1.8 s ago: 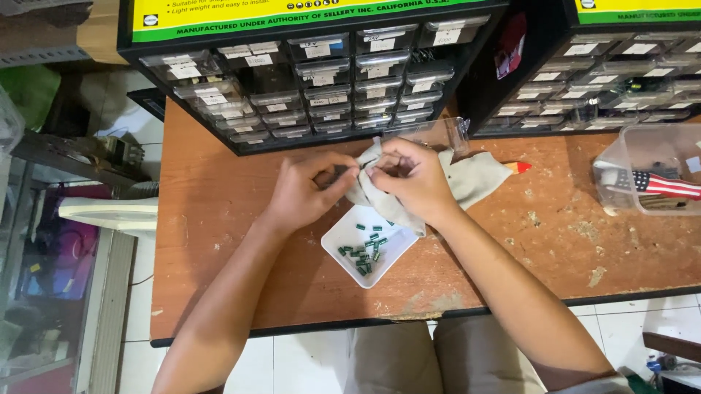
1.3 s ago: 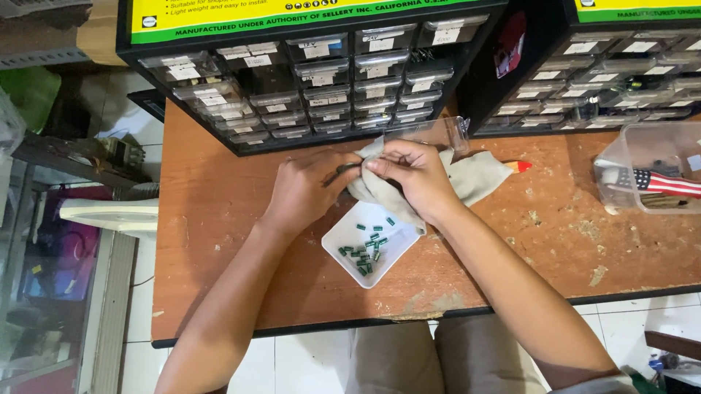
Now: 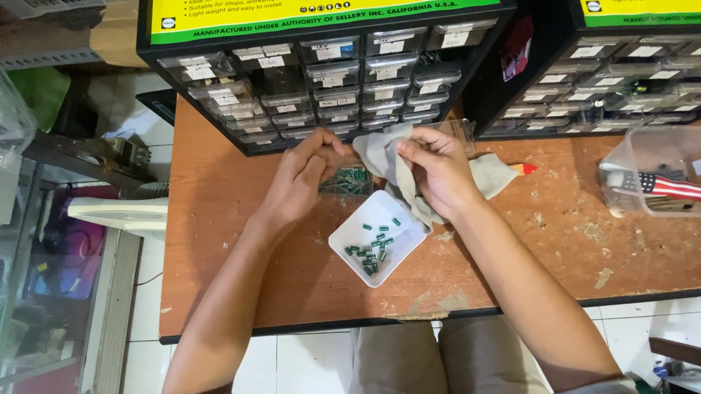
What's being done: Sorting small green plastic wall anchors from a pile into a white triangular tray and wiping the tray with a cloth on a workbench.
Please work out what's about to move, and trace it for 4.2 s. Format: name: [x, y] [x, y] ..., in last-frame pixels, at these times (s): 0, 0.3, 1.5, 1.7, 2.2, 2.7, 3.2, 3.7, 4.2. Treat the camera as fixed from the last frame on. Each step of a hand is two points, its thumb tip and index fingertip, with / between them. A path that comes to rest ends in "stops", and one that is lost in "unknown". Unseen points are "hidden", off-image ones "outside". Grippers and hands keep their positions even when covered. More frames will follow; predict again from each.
grey wiping cloth: [390, 164] [386, 177] [382, 179] [381, 179] [386, 167] [380, 182] [380, 182] [387, 181] [391, 180]
left hand: [317, 162]/[344, 155] [340, 163]/[354, 141] [366, 164]/[362, 154] [367, 159]/[369, 154] [365, 165]/[353, 161] [360, 171]/[359, 159] [360, 170]/[361, 162] [367, 168]/[368, 163] [365, 168]/[364, 166]
right hand: [397, 142]/[397, 134] [375, 159]/[377, 148] [373, 172]/[380, 170] [375, 173]/[384, 170] [382, 154]/[392, 155] [367, 174]/[374, 175] [367, 168]/[375, 169] [372, 159]/[383, 163] [379, 157]/[384, 161]

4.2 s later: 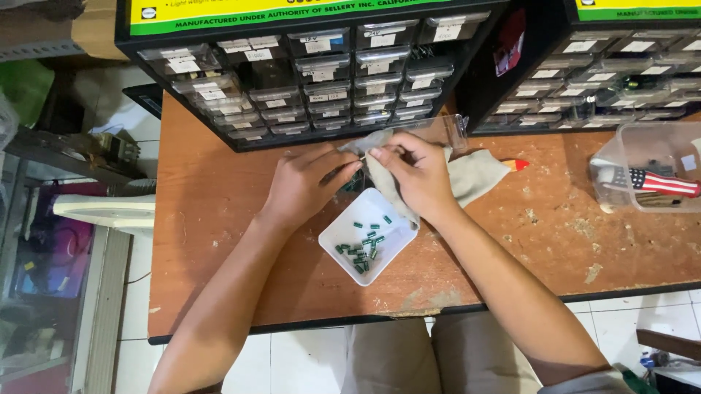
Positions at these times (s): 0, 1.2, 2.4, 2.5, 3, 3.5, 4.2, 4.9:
left hand: [356, 163]/[356, 161] [358, 161]/[361, 158] [325, 200]/[316, 193] [331, 201]/[322, 195] [339, 172]/[332, 167] [356, 158]/[347, 154] [367, 150]/[362, 150] [362, 142]/[359, 145]
right hand: [371, 152]/[376, 156] [372, 157]/[367, 146] [370, 159]/[381, 162] [367, 165]/[378, 167] [370, 162]/[382, 164] [373, 156]/[384, 159] [383, 152]/[383, 151] [384, 142]/[383, 147]

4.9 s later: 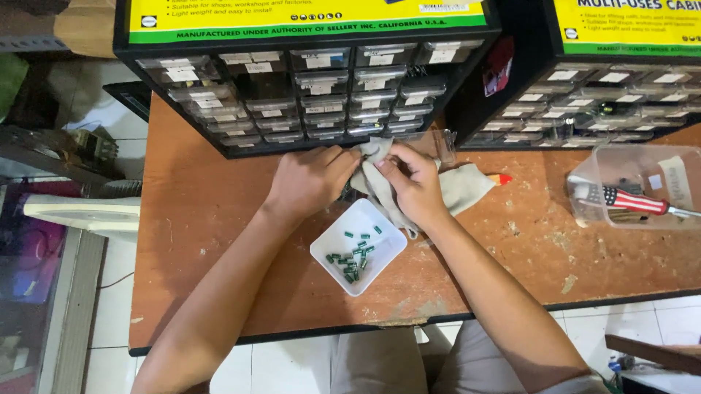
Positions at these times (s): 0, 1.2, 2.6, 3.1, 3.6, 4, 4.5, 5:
left hand: [355, 156]/[352, 159] [365, 171]/[361, 176] [360, 170]/[359, 172] [358, 171]/[355, 172] stops
right hand: [377, 157]/[375, 162] [378, 166]/[373, 157] [375, 164]/[374, 159] [366, 173]/[371, 166] [371, 172]/[376, 170] [370, 169]/[375, 168] [368, 168]/[376, 164] [364, 176]/[371, 171]

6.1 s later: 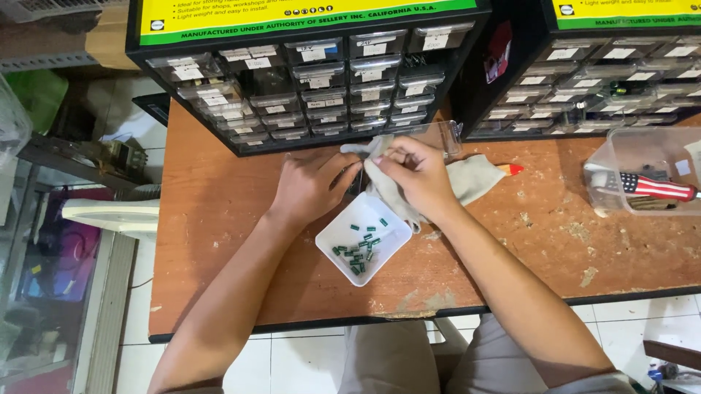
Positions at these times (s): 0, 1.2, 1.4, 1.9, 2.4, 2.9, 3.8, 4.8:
right hand: [375, 162]/[378, 158] [370, 165]/[377, 156] [373, 158]/[380, 153] [365, 167]/[370, 161] [366, 160]/[370, 156] [371, 173]/[381, 169] [375, 165]/[381, 162] [361, 172]/[373, 178]

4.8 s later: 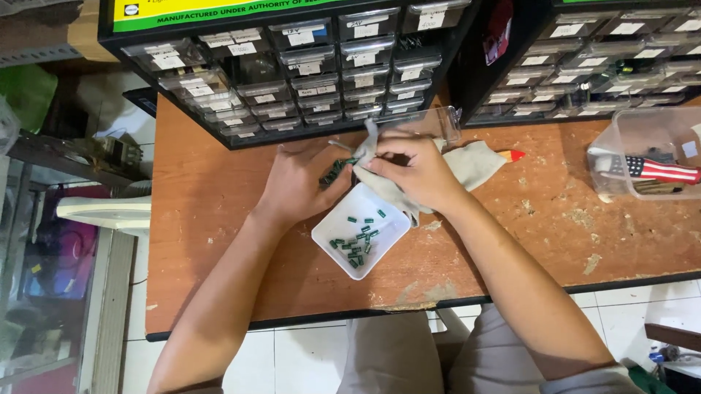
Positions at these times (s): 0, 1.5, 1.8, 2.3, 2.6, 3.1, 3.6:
grey wiping cloth: [375, 181] [376, 180] [382, 164] [372, 173] [372, 173] [365, 157] [362, 154]
small green cylindrical piece: [350, 161] hidden hidden [315, 151] [326, 148] [340, 148] [334, 154]
left hand: [355, 162]/[354, 156] [356, 168]/[352, 166] [330, 163]/[324, 145] [317, 170]/[317, 123] [321, 155]/[324, 126] [338, 153]/[343, 125] [344, 155]/[352, 126]
right hand: [357, 162]/[369, 167] [356, 161]/[360, 162] [382, 138]/[386, 140] [357, 156]/[367, 160] [359, 157]/[372, 162] [353, 155]/[365, 159] [356, 158]/[357, 151]

